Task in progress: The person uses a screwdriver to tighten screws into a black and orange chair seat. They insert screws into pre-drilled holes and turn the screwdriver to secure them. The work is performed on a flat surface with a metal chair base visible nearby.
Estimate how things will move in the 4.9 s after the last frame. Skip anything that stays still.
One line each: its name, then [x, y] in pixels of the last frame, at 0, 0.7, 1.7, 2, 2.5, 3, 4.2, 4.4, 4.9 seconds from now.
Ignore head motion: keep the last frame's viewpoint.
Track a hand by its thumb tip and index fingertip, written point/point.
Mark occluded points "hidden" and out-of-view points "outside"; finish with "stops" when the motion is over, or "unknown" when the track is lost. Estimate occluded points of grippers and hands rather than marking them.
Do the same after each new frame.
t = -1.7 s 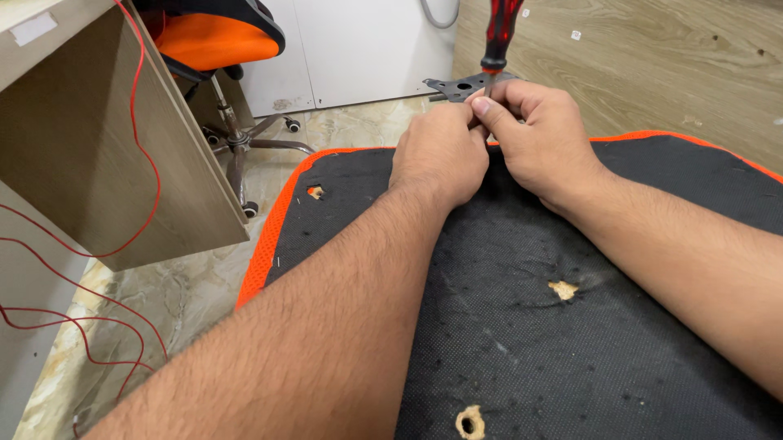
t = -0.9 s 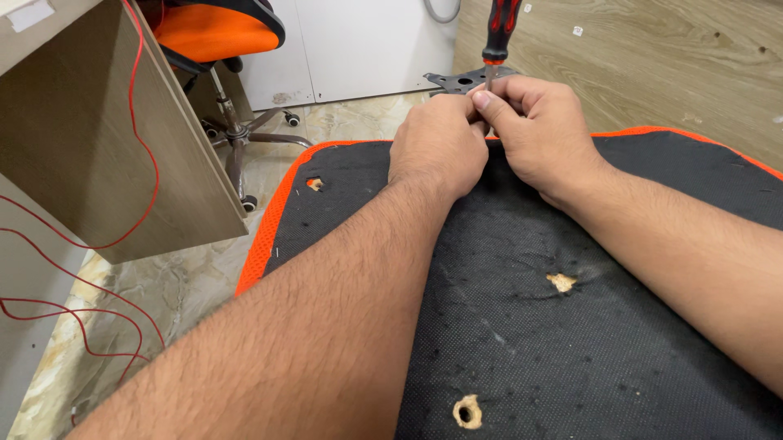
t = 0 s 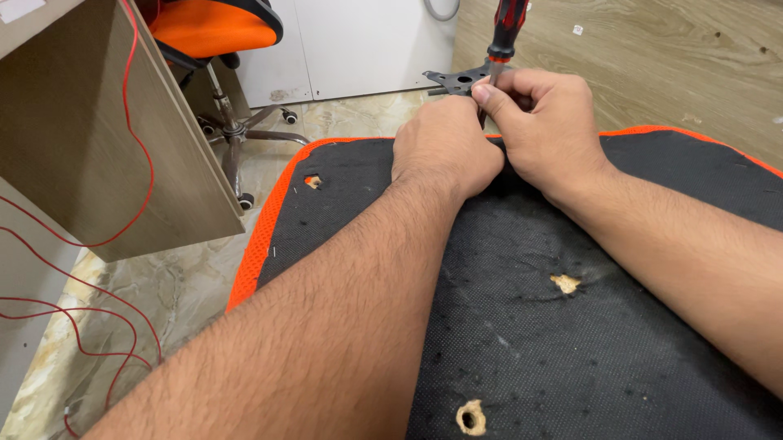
red and black screwdriver: [500, 51] [504, 47] [481, 50] [486, 43] [487, 39] [485, 38] [483, 39] [480, 43] [498, 37]
left hand: [479, 143]/[477, 126] [478, 148]/[471, 138] [463, 142]/[454, 124] [467, 146]/[457, 128] [466, 146]/[456, 127] [465, 143]/[455, 125] [467, 126]/[463, 125] [467, 124]/[464, 125] [462, 133]/[466, 126]
right hand: [481, 89]/[478, 95] [480, 92]/[485, 85] [464, 95]/[466, 84] [468, 93]/[466, 82] [467, 91]/[466, 79] [467, 90]/[473, 74] [464, 93]/[464, 82] [463, 98]/[463, 91] [470, 97]/[470, 83]

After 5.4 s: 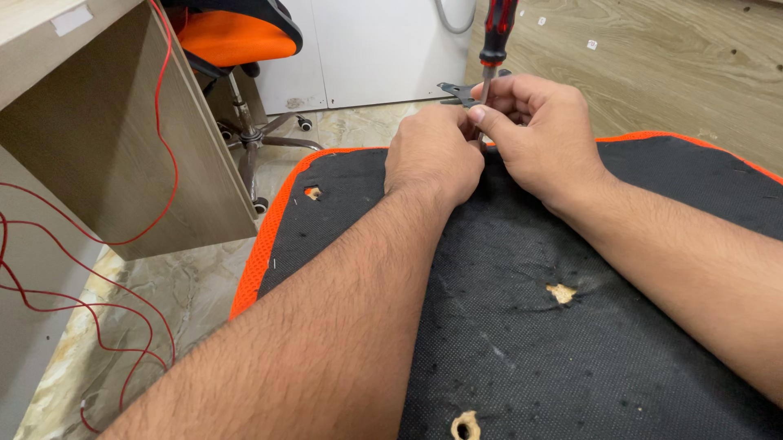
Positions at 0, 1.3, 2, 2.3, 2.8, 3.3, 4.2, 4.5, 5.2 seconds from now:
red and black screwdriver: [493, 55] [502, 50] [502, 58] [503, 55] [503, 55] [520, 51] [520, 55] [511, 55] [521, 47]
left hand: [472, 142]/[474, 136] [471, 149]/[474, 140] [486, 139]/[474, 138] [482, 137]/[485, 139] [489, 140]/[486, 140] [493, 138]/[488, 146] [492, 142]/[486, 140] [488, 138]/[485, 139] [496, 130]/[488, 143]
right hand: [477, 111]/[474, 97] [479, 108]/[480, 94] [479, 106]/[475, 104] [483, 108]/[488, 94] [483, 109]/[483, 94] [490, 108]/[491, 93] stops

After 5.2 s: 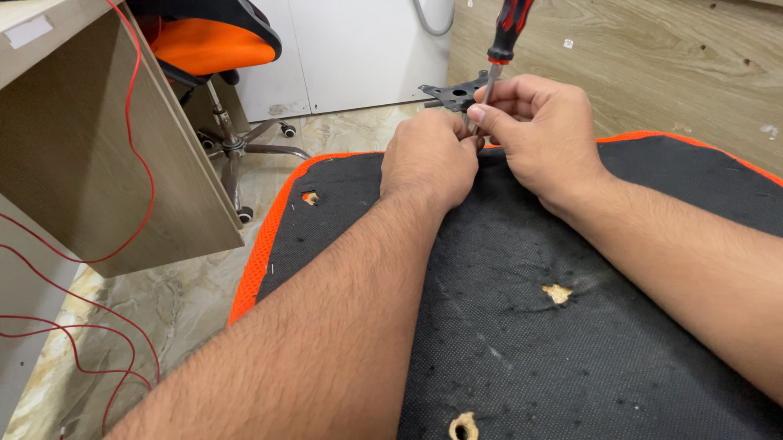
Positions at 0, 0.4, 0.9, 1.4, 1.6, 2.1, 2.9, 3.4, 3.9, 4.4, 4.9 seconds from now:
red and black screwdriver: [500, 54] [497, 51] [491, 50] [514, 56] [506, 55] [511, 56] [600, 75] [733, 72] [698, 100] [692, 97] [706, 100]
left hand: [480, 135]/[473, 147] [474, 147]/[471, 147] [473, 154]/[468, 150] [471, 155]/[472, 146] [477, 152]/[463, 150] [470, 151]/[469, 144] [509, 153]/[490, 154] [498, 157]/[490, 127] [492, 161]/[487, 134] [488, 165]/[499, 137] [586, 193]/[569, 168]
right hand: [474, 110]/[475, 102] [476, 112]/[475, 101] [477, 110]/[468, 104] [474, 112]/[470, 96] [472, 117]/[470, 97] [475, 114]/[476, 106] [548, 113]/[548, 93] [660, 82]/[656, 75] [642, 105]/[636, 112] [641, 101]/[633, 115] [657, 91]/[646, 114]

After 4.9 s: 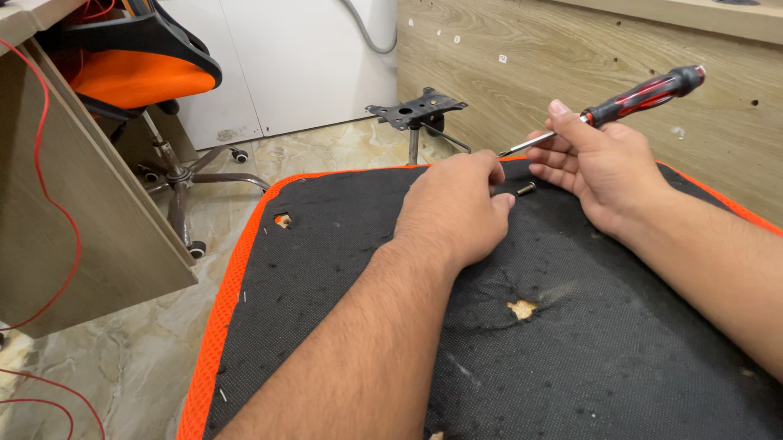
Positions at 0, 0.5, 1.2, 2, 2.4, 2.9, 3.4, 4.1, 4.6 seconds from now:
red and black screwdriver: [601, 114] [592, 118] [574, 122] [652, 97] [677, 109] [652, 117] [673, 116] [654, 124] [674, 119]
left hand: [509, 205]/[493, 183] [521, 212]/[508, 181] [452, 191]/[455, 182] [451, 186]/[461, 173] [455, 187]/[462, 175] [459, 187]/[465, 174] [463, 199]/[469, 188] [475, 204]/[465, 171] [494, 197]/[489, 172]
right hand: [560, 108]/[556, 128] [550, 116]/[547, 133] [532, 125]/[537, 142] [601, 105]/[609, 121] [630, 122]/[645, 148] [606, 136]/[614, 153] [622, 140]/[625, 155] [608, 154]/[620, 147] [685, 75]/[660, 94]

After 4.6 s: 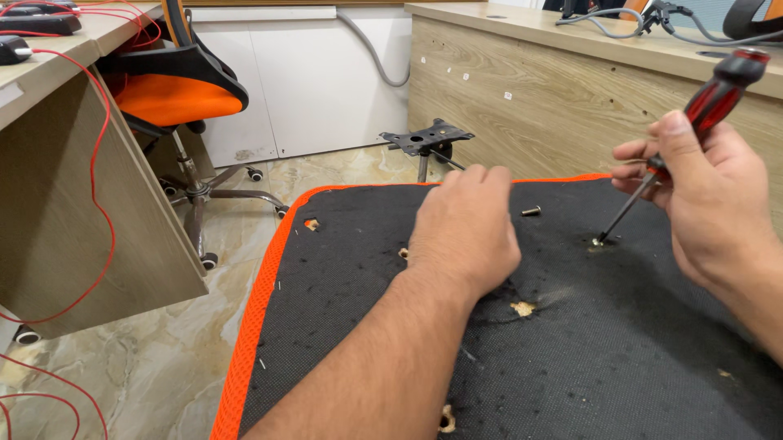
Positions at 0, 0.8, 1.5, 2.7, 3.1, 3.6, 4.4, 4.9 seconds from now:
red and black screwdriver: [667, 156] [675, 155] [652, 149] [648, 146] [617, 141] [618, 140] [617, 136] [630, 144]
left hand: [502, 219]/[498, 196] [589, 246]/[585, 235] [620, 222]/[610, 209] [595, 227]/[589, 210] [573, 228]/[573, 212] [570, 232]/[570, 216] [580, 238]/[573, 216] [584, 236]/[566, 217]
right hand: [675, 119]/[654, 134] [641, 125]/[679, 157] [614, 134]/[631, 158] [629, 142]/[637, 142] [620, 141]/[604, 144] [604, 142]/[610, 142] [616, 143]/[611, 143] [610, 144]/[619, 138]

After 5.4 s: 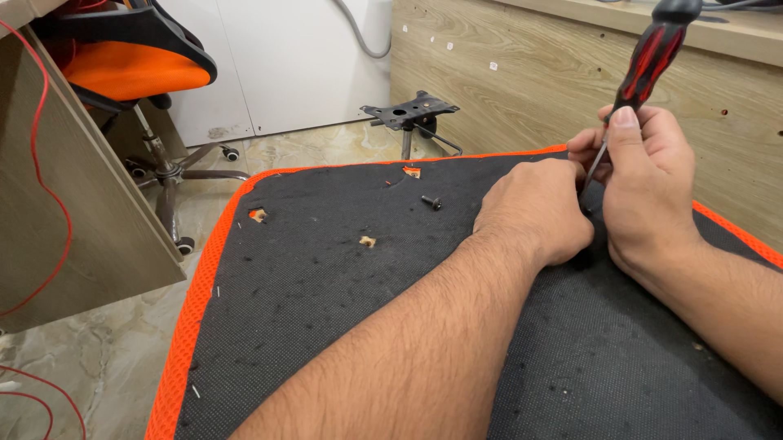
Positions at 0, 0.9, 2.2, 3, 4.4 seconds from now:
red and black screwdriver: [621, 112] [616, 111] [617, 115] [616, 115] [602, 109]
left hand: [578, 221]/[583, 193] [582, 227]/[574, 193] [580, 228]/[575, 193] [580, 229]/[573, 199] [580, 230]/[566, 203]
right hand: [623, 113]/[608, 114] [608, 117]/[613, 113] [634, 112]/[608, 114] [638, 104]/[600, 117] [618, 113]/[607, 120]

